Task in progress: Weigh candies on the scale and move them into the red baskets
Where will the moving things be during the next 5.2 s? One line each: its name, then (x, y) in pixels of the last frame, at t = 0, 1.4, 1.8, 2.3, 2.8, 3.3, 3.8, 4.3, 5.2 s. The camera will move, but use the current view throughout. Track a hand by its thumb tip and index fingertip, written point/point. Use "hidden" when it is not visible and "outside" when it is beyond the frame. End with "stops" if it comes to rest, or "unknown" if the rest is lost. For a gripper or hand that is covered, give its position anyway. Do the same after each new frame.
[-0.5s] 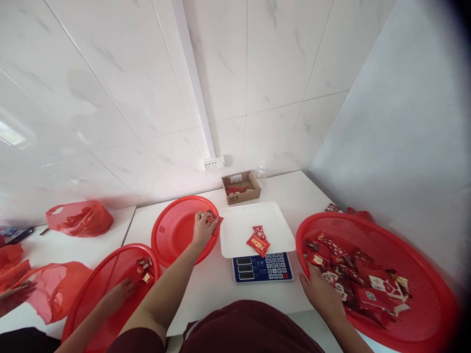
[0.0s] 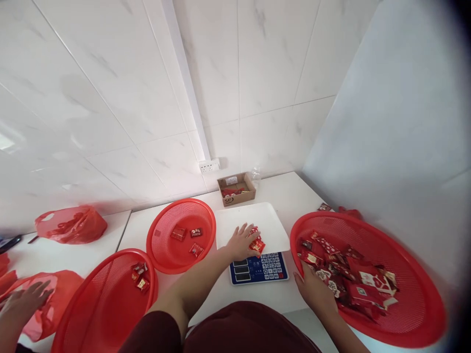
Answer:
red candy packets: (256, 242) (187, 252) stops
handful of red wrapped candies: hidden hidden (318, 246) (330, 241) (346, 249) (277, 252) (252, 237) (249, 232) (248, 234)
left hand: (261, 255)/(260, 233) (223, 247)/(218, 236) (226, 255)/(222, 244) (246, 254)/(243, 242) (284, 261)/(279, 254) (274, 247)/(268, 247) (248, 247)/(240, 240) (240, 268)/(237, 266) (237, 274)/(235, 272)
right hand: (298, 271)/(300, 261) (311, 240)/(323, 231) (298, 258)/(298, 241) (323, 235)/(319, 233) (339, 235)/(333, 234) (273, 236)/(269, 236) (259, 226)/(260, 228) (258, 222)/(258, 222) (260, 215)/(258, 221)

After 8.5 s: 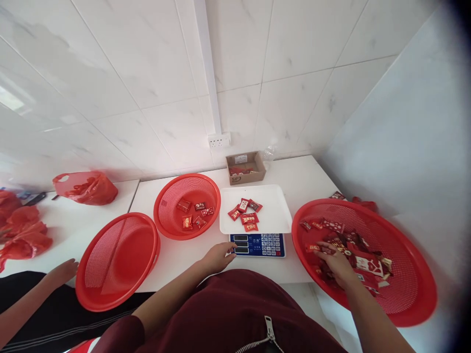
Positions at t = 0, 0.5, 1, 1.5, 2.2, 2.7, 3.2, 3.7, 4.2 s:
red plastic basket: (187, 206) (187, 206) (187, 206) (187, 206) (187, 206) (187, 206) (187, 206) (189, 213) (179, 251)
red plastic basket: (118, 261) (118, 261) (118, 261) (118, 261) (118, 261) (118, 261) (117, 263) (114, 258) (132, 209)
orange-red wrapped candy: (315, 248) (306, 234) (259, 239) (257, 241) (235, 214) stops
red wrapped candy: (326, 249) (320, 238) (276, 241) (273, 245) (290, 233) (306, 242) stops
left hand: (235, 255)/(238, 248) (244, 252)/(247, 248) (259, 239)/(259, 247) (256, 241)/(256, 247) (225, 234)/(225, 225) (179, 227)/(167, 221) (167, 225)/(147, 226) (162, 224)/(148, 222) (152, 225)/(155, 211)
right hand: (314, 250)/(316, 243) (308, 238)/(309, 232) (268, 240)/(262, 231) (264, 242)/(256, 234) (285, 232)/(283, 228) (300, 239)/(300, 235) stops

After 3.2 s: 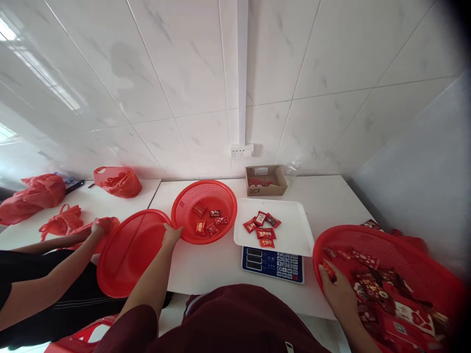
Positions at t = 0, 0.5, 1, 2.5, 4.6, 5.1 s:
red plastic basket: (204, 211) (205, 217) (191, 253) (134, 258) stops
red plastic basket: (135, 253) (133, 248) (153, 205) (208, 205) stops
handful of red wrapped candies: (263, 227) (263, 227) (263, 227) (264, 226) (207, 215) (207, 215)
left hand: (182, 225)/(164, 223) (177, 224)/(165, 219) (169, 223)/(173, 210) (257, 233)/(262, 227) (253, 212)/(252, 209) unknown

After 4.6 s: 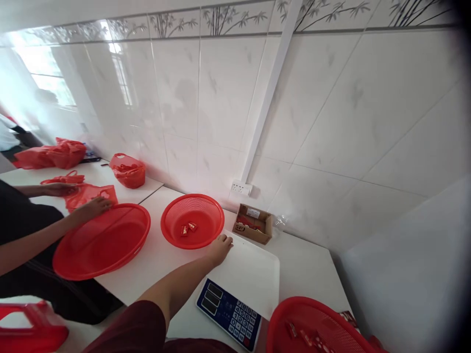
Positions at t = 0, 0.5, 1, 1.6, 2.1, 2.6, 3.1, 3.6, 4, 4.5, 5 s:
three wrapped candies: hidden hidden hidden hidden (298, 329) (304, 338) (310, 343) (266, 293) (258, 272) stops

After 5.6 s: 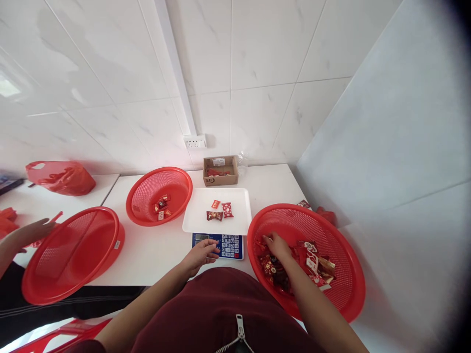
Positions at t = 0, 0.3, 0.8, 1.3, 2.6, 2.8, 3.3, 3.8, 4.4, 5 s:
handful of red and brown candies: (266, 242) (281, 243) (231, 251) (246, 253) (233, 247) (231, 243) (211, 222) (213, 221) (212, 217) (210, 216)
left hand: (219, 243)/(218, 244) (221, 243)/(220, 245) (234, 248)/(236, 248) (216, 228)/(209, 220) (238, 254)/(238, 256) (233, 241)/(232, 242) (206, 225)/(201, 217) (208, 225)/(207, 212) (231, 226)/(227, 206) (231, 226)/(231, 208)
right hand: (264, 236)/(266, 236) (278, 232)/(275, 238) (231, 244)/(228, 241) (238, 243)/(237, 238) (232, 249)/(231, 233) (237, 246)/(236, 233) (245, 246)/(241, 238) stops

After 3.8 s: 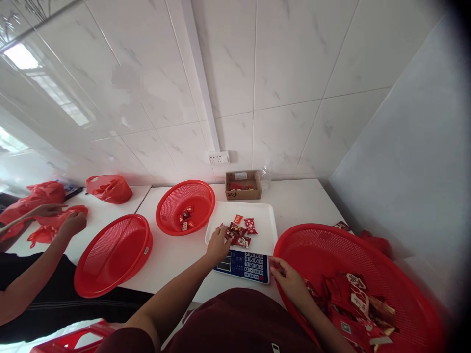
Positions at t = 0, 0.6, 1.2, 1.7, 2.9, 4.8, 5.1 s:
red plastic basket: (113, 255) (113, 255) (113, 255) (113, 255) (113, 255) (131, 250) (165, 214)
large red basket of candies: (358, 293) (358, 293) (358, 293) (358, 293) (358, 293) (308, 293) (312, 294)
left hand: (231, 239)/(230, 226) (255, 243)/(251, 221) (255, 243)/(254, 224) (232, 232)/(230, 223) (217, 277)/(222, 274) (173, 240)/(168, 230) (176, 242)/(184, 229)
right hand: (270, 267)/(266, 260) (270, 267)/(266, 260) (271, 266)/(265, 259) (289, 278)/(287, 264) (285, 278)/(284, 269) (284, 287)/(289, 281) unknown

